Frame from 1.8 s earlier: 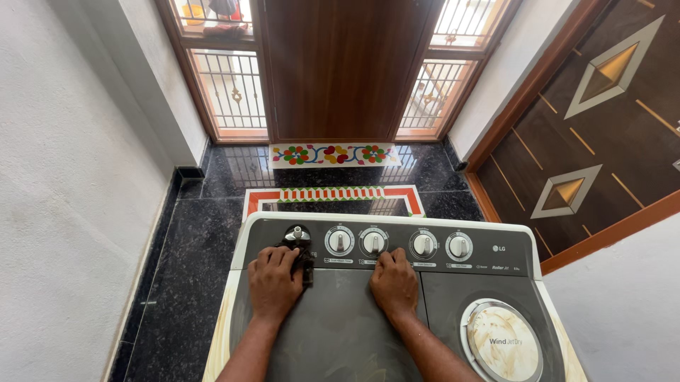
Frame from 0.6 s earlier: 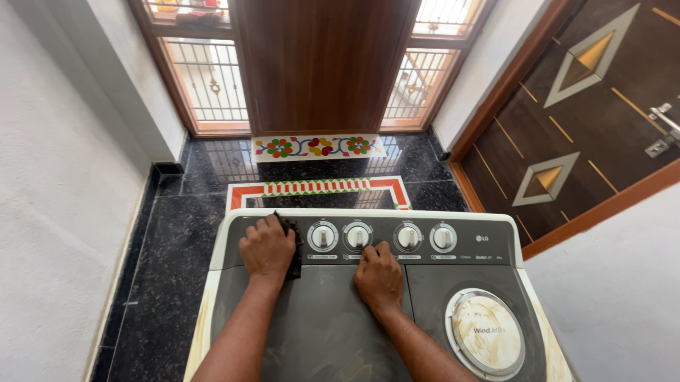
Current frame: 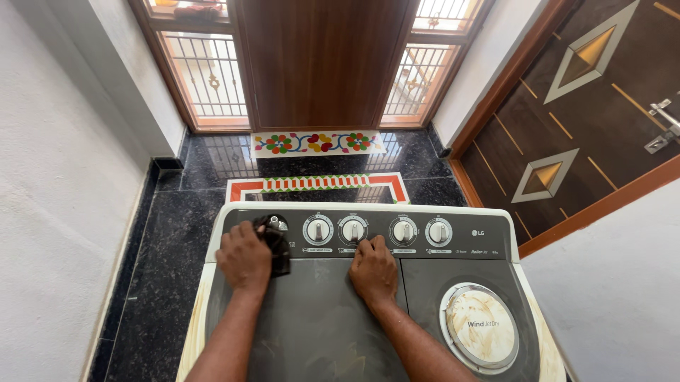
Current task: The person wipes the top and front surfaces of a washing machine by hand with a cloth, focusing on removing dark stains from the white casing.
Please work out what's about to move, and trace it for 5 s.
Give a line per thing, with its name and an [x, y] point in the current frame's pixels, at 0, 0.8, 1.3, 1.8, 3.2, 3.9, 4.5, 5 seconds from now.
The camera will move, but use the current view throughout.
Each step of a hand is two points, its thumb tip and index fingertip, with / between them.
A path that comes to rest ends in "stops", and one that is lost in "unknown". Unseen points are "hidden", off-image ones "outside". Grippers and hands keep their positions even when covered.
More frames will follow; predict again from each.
dark brown checked cloth: [274, 247] [290, 270] [283, 274] [253, 344] outside [443, 372] [421, 278] [338, 301]
left hand: [257, 228]/[247, 230] [282, 245]/[281, 240] [267, 240]/[284, 236] [227, 320]/[258, 309] outside [405, 359]/[393, 321] [317, 318]/[311, 295] [320, 318]/[309, 286]
right hand: [358, 250]/[361, 252] [361, 248]/[357, 245] [316, 277]/[310, 264] [273, 342]/[299, 294] outside/[585, 380] outside/[453, 349] [410, 287]/[435, 262] [319, 322]/[322, 289]

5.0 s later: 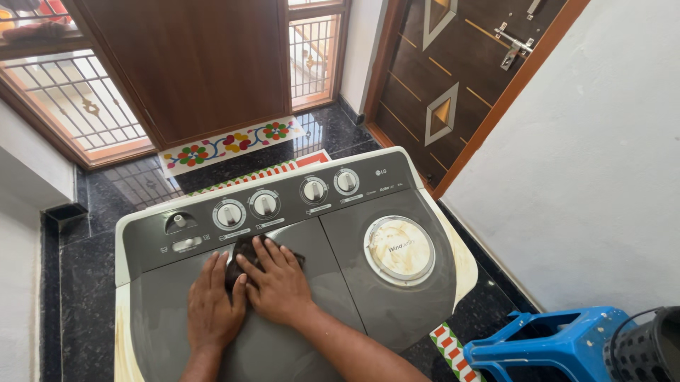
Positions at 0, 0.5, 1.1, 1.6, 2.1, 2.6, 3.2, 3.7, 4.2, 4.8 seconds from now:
dark brown checked cloth: [258, 260] [334, 221] [238, 246] [314, 218] [255, 249] [265, 257] [193, 272] [152, 282] [170, 307] [164, 266]
left hand: [243, 279]/[225, 255] [243, 277]/[227, 257] [233, 274]/[218, 248] [234, 275]/[212, 252] [226, 270]/[214, 249] [241, 259]/[233, 248] [198, 269]/[172, 251] [142, 279]/[122, 271] [177, 306]/[142, 294] [150, 264]/[127, 259]
right hand: [245, 284]/[240, 255] [328, 232]/[334, 206] [224, 277]/[219, 247] [311, 235]/[310, 210] [253, 241]/[265, 224] [321, 235]/[322, 222] [323, 235]/[325, 221] stops

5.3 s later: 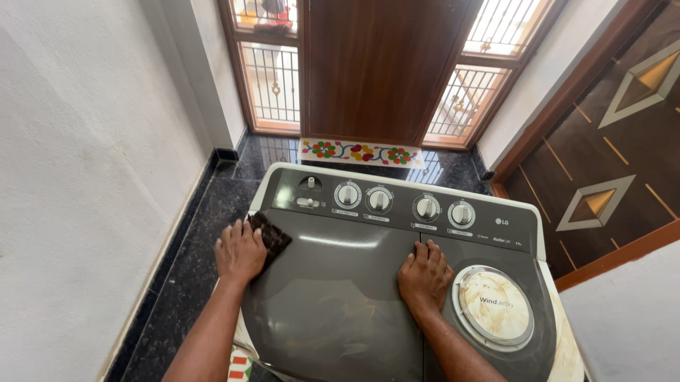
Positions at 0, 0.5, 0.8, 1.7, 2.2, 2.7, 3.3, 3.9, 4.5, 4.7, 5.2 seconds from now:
dark brown checked cloth: [266, 238] [264, 219] [253, 247] [257, 239] [304, 266] [373, 284] [377, 276] [421, 248] [363, 291] [406, 258] [385, 271]
left hand: [258, 231]/[245, 221] [253, 211]/[236, 204] [243, 241]/[228, 230] [251, 232]/[240, 214] [305, 270]/[288, 237] [370, 269]/[363, 243] [322, 259]/[324, 242] [320, 257]/[324, 240] [326, 263]/[323, 244] [329, 266]/[325, 245] [322, 263]/[317, 242]
right hand: [411, 256]/[421, 242] [409, 258]/[417, 245] [410, 257]/[419, 244] [407, 252]/[415, 240] [407, 252]/[416, 239] [414, 250]/[424, 240] [334, 283]/[349, 255] [395, 250]/[408, 228] [324, 300]/[331, 269] [380, 257]/[387, 233] [354, 269]/[367, 242]

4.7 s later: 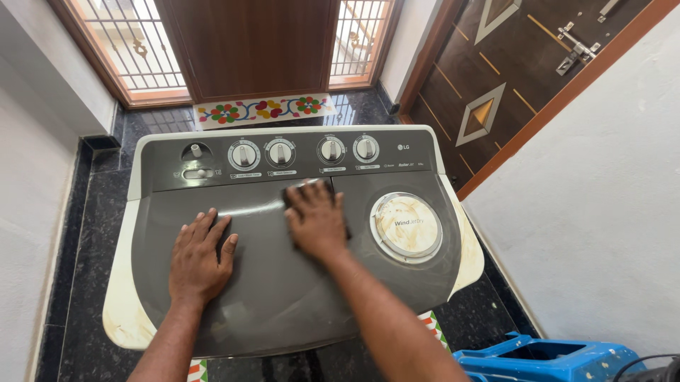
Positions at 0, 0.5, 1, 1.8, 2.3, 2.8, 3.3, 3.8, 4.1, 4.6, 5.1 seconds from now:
dark brown checked cloth: [316, 205] [297, 224] [277, 261] [275, 221] [343, 206] [337, 237] [272, 236] [318, 206] [301, 231] [248, 249] [34, 267]
left hand: [234, 236]/[226, 216] [224, 236]/[215, 216] [223, 235]/[204, 206] [223, 237]/[210, 210] [221, 239]/[209, 211] [224, 239]/[211, 212] [228, 235]/[216, 209] [224, 237]/[212, 211] [221, 237]/[211, 211] [221, 239]/[229, 230] [66, 246]/[51, 254]
right hand: [289, 211]/[292, 186] [264, 232]/[271, 201] [272, 245]/[259, 222] [255, 232]/[262, 203] [325, 204]/[340, 178] [316, 242]/[333, 212] [243, 252]/[251, 215] [300, 212]/[312, 187] [282, 236]/[293, 209] [267, 228]/[247, 230] [277, 250]/[280, 240]

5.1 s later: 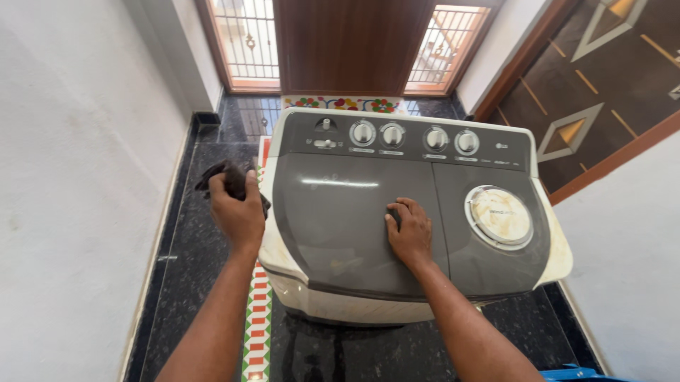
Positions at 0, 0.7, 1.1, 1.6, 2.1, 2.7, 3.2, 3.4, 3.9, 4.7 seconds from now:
dark brown checked cloth: [229, 185] [266, 227] [270, 187] [268, 209] [313, 263] [306, 229] [267, 238] [293, 264] [281, 257] [291, 255]
left hand: [253, 174]/[239, 179] [286, 238]/[274, 218] [277, 192]/[269, 175] [278, 216]/[269, 196] [327, 275]/[316, 250] [330, 229]/[318, 206] [284, 240]/[248, 253] [316, 270]/[286, 279] [300, 258]/[266, 270] [304, 265]/[279, 250]

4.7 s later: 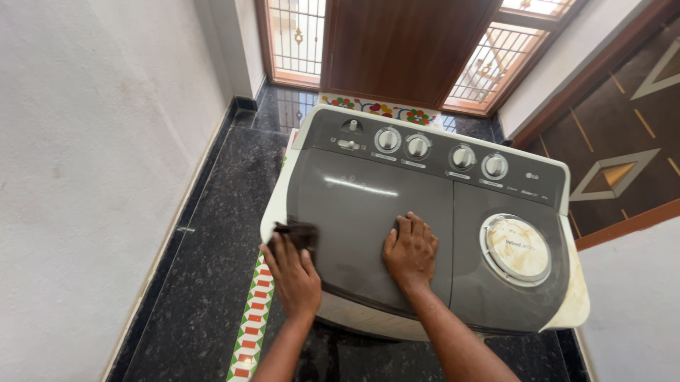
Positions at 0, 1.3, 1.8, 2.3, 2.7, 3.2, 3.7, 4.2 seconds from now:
dark brown checked cloth: [295, 241] [372, 198] [379, 208] [376, 201] [380, 199] [336, 177] [430, 193] [402, 214]
left hand: [306, 253]/[285, 234] [382, 208]/[370, 186] [334, 192]/[330, 178] [321, 196]/[322, 184] [317, 197]/[318, 187] [317, 195]/[312, 174] [318, 200]/[314, 185] [317, 198]/[314, 184]
right hand: [395, 233]/[403, 219] [400, 235]/[410, 219] [396, 228]/[411, 207] [372, 227]/[377, 212] [400, 171]/[419, 167] [316, 182]/[325, 159] [420, 188]/[434, 172] [388, 218]/[408, 197]

